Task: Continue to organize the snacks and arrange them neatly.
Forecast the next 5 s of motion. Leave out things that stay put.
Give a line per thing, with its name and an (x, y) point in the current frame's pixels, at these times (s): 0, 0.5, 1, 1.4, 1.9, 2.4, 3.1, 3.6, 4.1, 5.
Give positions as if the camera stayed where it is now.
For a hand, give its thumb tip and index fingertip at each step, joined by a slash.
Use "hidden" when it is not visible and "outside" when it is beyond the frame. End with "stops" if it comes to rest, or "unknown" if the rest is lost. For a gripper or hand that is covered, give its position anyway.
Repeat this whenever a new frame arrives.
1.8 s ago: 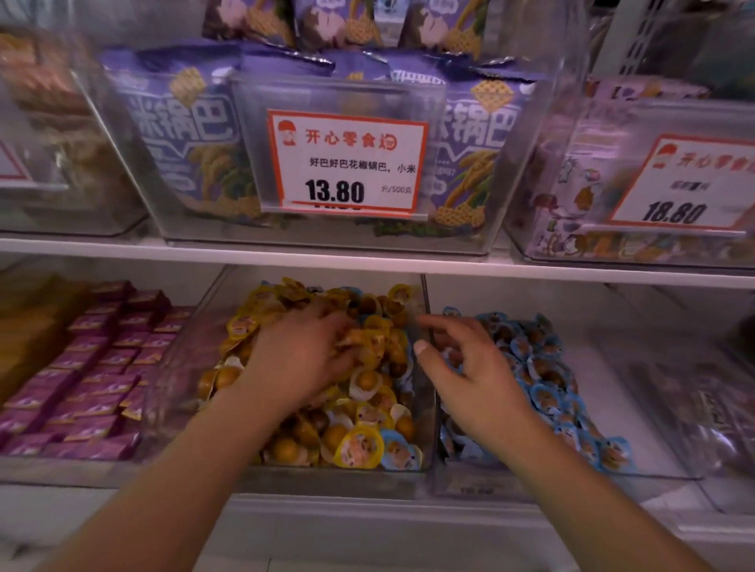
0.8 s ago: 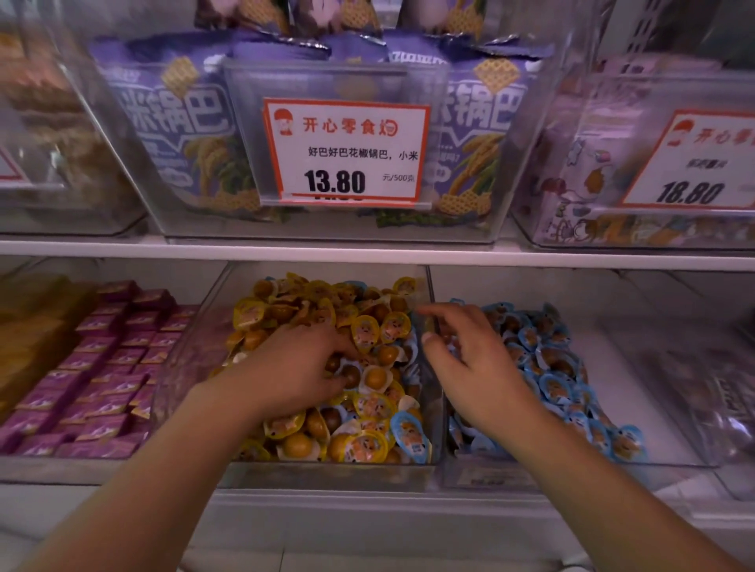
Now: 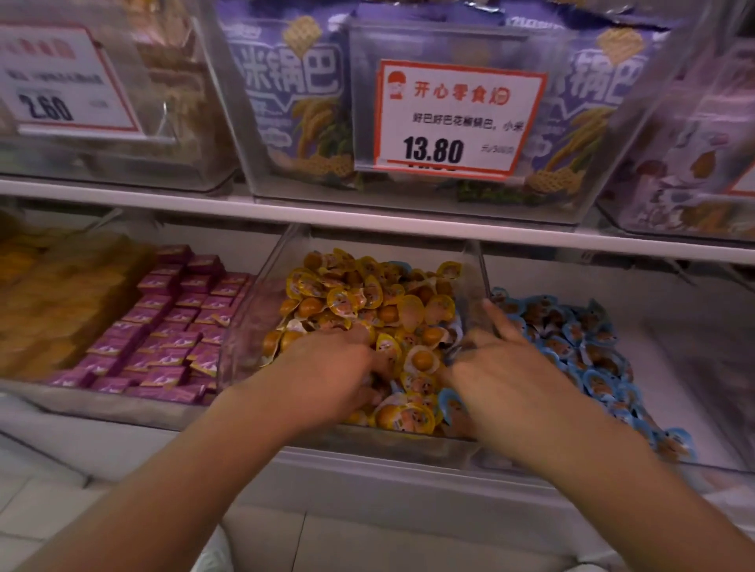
blue and white snack cups: hidden (368, 317) (353, 313) (354, 301) (364, 353) (369, 347) (367, 290) (548, 281) hidden hidden
blue snack cup: (453, 413) (427, 404) (405, 397) (400, 392) (396, 338) (394, 338) (391, 338) (563, 268) hidden hidden
left hand: (387, 390)/(397, 368) (385, 333)/(366, 313) (364, 305)/(356, 290) (360, 299)/(354, 290) (371, 375)/(373, 357) (382, 353)/(373, 336) (369, 273)/(385, 279) (411, 318)/(412, 295) (377, 377)/(392, 348) (382, 408)/(390, 382)
right hand: (482, 396)/(460, 393) (430, 361)/(409, 326) (399, 414)/(386, 387) (396, 398)/(387, 382) (395, 345)/(396, 326) (436, 389)/(416, 376) (383, 292)/(353, 294) (534, 276)/(528, 267) (456, 325)/(435, 318) (402, 405)/(403, 380)

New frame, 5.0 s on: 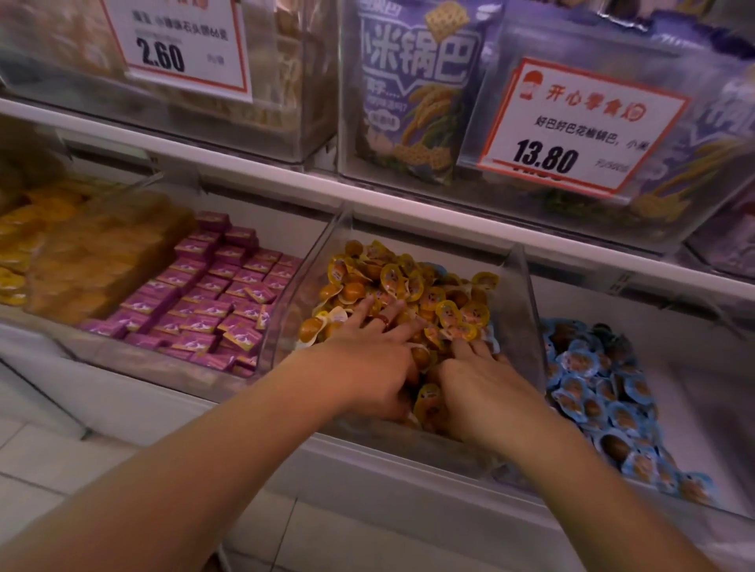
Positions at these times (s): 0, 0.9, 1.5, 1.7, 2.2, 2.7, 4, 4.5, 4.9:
pile of yellow snack cups: (403, 324) (418, 346) (401, 331) (400, 330) (403, 329) (401, 325) (402, 334) (393, 326) (402, 327)
handful of blue snack cups: hidden (387, 298) (355, 291) (356, 289) (357, 289) (359, 291) (397, 338) (455, 324) (517, 309)
blue snack cup: hidden hidden hidden hidden (412, 387) (402, 368) (447, 317) (517, 320) (558, 332)
left hand: (410, 407)/(417, 382) (402, 274)/(407, 283) (364, 262)/(375, 273) (366, 262)/(375, 271) (364, 268)/(375, 276) (366, 265)/(372, 271) (413, 349)/(424, 333) (471, 424)/(471, 380) (567, 324)/(556, 282)
right hand: (429, 407)/(430, 382) (443, 308)/(446, 294) (406, 402)/(386, 349) (401, 414)/(386, 351) (402, 419)/(387, 365) (386, 406)/(378, 383) (436, 317)/(428, 316) (508, 328)/(500, 308) (558, 319)/(517, 307)

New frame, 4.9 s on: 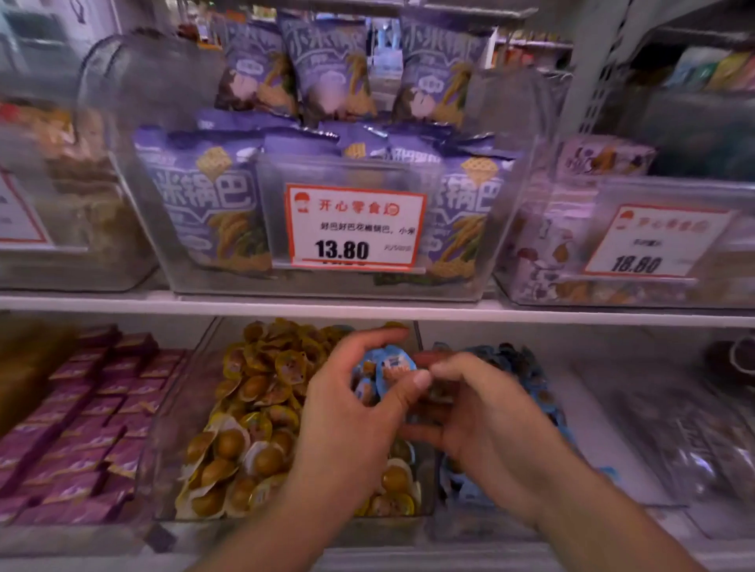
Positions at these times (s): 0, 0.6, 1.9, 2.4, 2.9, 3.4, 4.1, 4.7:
handful of blue snack cups: (385, 372) (492, 356) hidden hidden hidden hidden hidden hidden
blue snack cup: (427, 383) (500, 342) hidden hidden hidden hidden hidden hidden
handful of blue snack cups: hidden hidden (392, 413) (390, 433) (397, 411) (400, 407) (274, 403) (258, 405)
left hand: (428, 376)/(408, 340) (454, 400)/(435, 331) (382, 427)/(390, 397) (398, 452)/(397, 419) (406, 460)/(406, 381) (408, 443)/(408, 404) (302, 424)/(303, 388) (272, 390)/(288, 369)
right hand: (421, 372)/(391, 366) (479, 346)/(480, 345) (431, 373)/(416, 366) (430, 373)/(417, 364) (430, 373)/(415, 362) (430, 375)/(415, 363) (257, 423)/(271, 359) (293, 399)/(287, 390)

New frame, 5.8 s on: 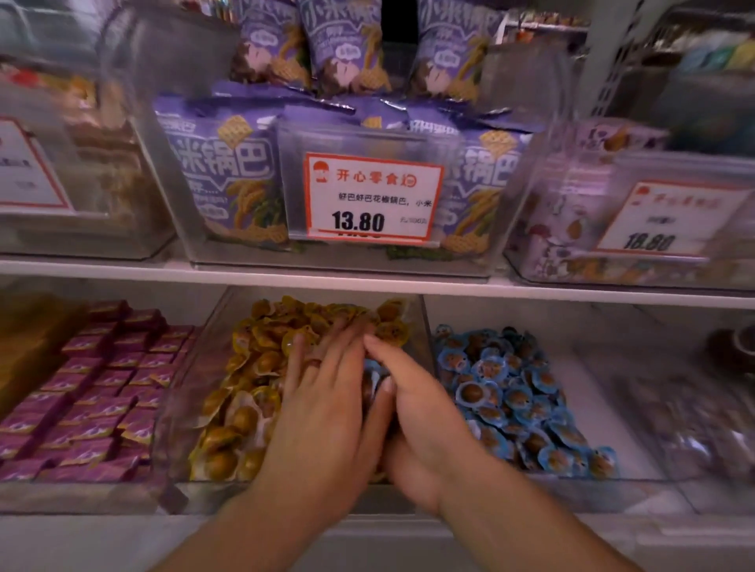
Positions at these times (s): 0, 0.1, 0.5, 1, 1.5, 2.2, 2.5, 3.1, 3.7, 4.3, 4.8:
pile of yellow snack cups: (295, 377) (295, 377) (295, 377) (295, 377) (305, 376) (315, 383) (327, 374) (328, 373) (332, 373) (310, 400) (317, 377)
handful of blue snack cups: (373, 383) (388, 386) (503, 335) hidden hidden hidden hidden hidden hidden hidden hidden
handful of blue snack cups: hidden hidden hidden hidden hidden hidden hidden hidden (296, 425) (282, 343) (204, 356)
left hand: (391, 377)/(377, 329) (403, 380)/(369, 317) (421, 389)/(433, 372) (259, 367)/(288, 342) (215, 399)/(240, 368) (293, 432)/(309, 423) (281, 439)/(276, 423) (295, 430)/(294, 393) (290, 435)/(292, 410) (275, 354)/(285, 338) (200, 339)/(209, 321)
right hand: (367, 337)/(335, 340) (370, 352)/(355, 341) (496, 307)/(489, 317) (464, 309)/(446, 306) (217, 473)/(210, 401) (335, 393)/(324, 350) (302, 412)/(274, 387) (309, 417)/(311, 396) (313, 418)/(309, 398) (303, 356)/(292, 342) (273, 446)/(268, 416)

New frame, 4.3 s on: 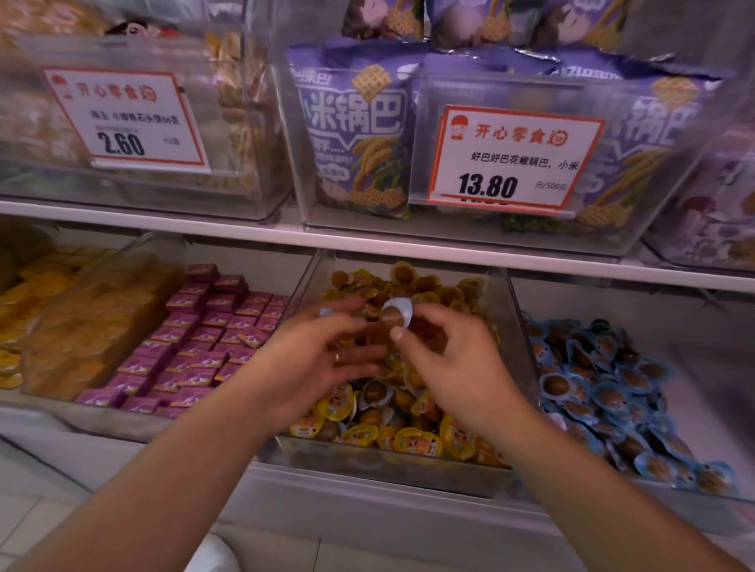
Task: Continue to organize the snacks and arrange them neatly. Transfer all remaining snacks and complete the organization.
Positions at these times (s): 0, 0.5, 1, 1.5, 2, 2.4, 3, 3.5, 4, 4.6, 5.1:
pile of yellow snack cups: (399, 372) (395, 351) (394, 346) (389, 361) (389, 361) (389, 361) (397, 347) (404, 351) (402, 346) (393, 366) (404, 347)
handful of blue snack cups: (366, 314) (297, 320) (282, 321) (293, 308) (514, 367) (547, 326) hidden hidden hidden hidden hidden
blue snack cup: hidden hidden (352, 408) (418, 342) (541, 381) hidden hidden hidden hidden hidden hidden
left hand: (366, 324)/(371, 309) (298, 302)/(308, 286) (288, 319)/(302, 306) (309, 307)/(319, 289) (563, 398)/(508, 288) (469, 343)/(481, 329) (302, 355)/(314, 317) (301, 356)/(322, 322) (300, 351)/(323, 321) (321, 360)/(329, 327) (309, 367)/(332, 354)
right hand: (393, 327)/(382, 313) (354, 412)/(347, 383) (305, 432)/(321, 421) (395, 298)/(385, 326) (506, 328)/(495, 316) (587, 285)/(556, 295) (365, 390)/(346, 359) (339, 381)/(346, 351) (318, 405)/(298, 380) (343, 336)/(335, 341) (334, 432)/(327, 403)

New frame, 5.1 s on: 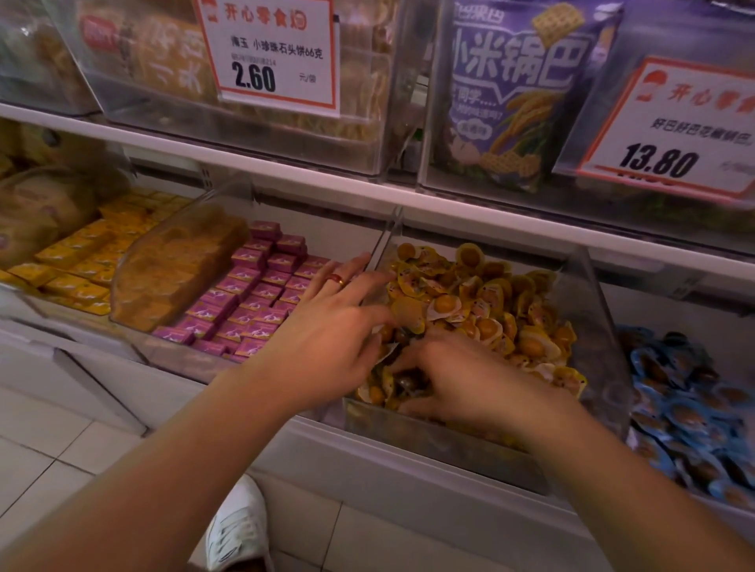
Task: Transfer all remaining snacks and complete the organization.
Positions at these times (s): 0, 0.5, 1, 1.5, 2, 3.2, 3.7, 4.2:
pile of yellow snack cups: (472, 330) (470, 340) (472, 331) (482, 350) (467, 334) (466, 337) (465, 341) (465, 344)
handful of blue snack cups: hidden hidden (430, 388) (431, 323) (330, 277) (334, 281) (326, 275) (361, 267)
left hand: (380, 336)/(402, 326) (439, 394)/(441, 397) (434, 393)/(430, 374) (454, 270)/(469, 285) (358, 248)/(356, 278) (363, 254)/(360, 280) (353, 251)/(354, 276) (402, 242)/(396, 271)
right hand: (395, 404)/(387, 374) (470, 356)/(454, 361) (466, 406)/(461, 398) (447, 291)/(424, 282) (387, 387)/(384, 392) (344, 383)/(353, 418) (339, 393)/(372, 409) (415, 321)/(428, 334)

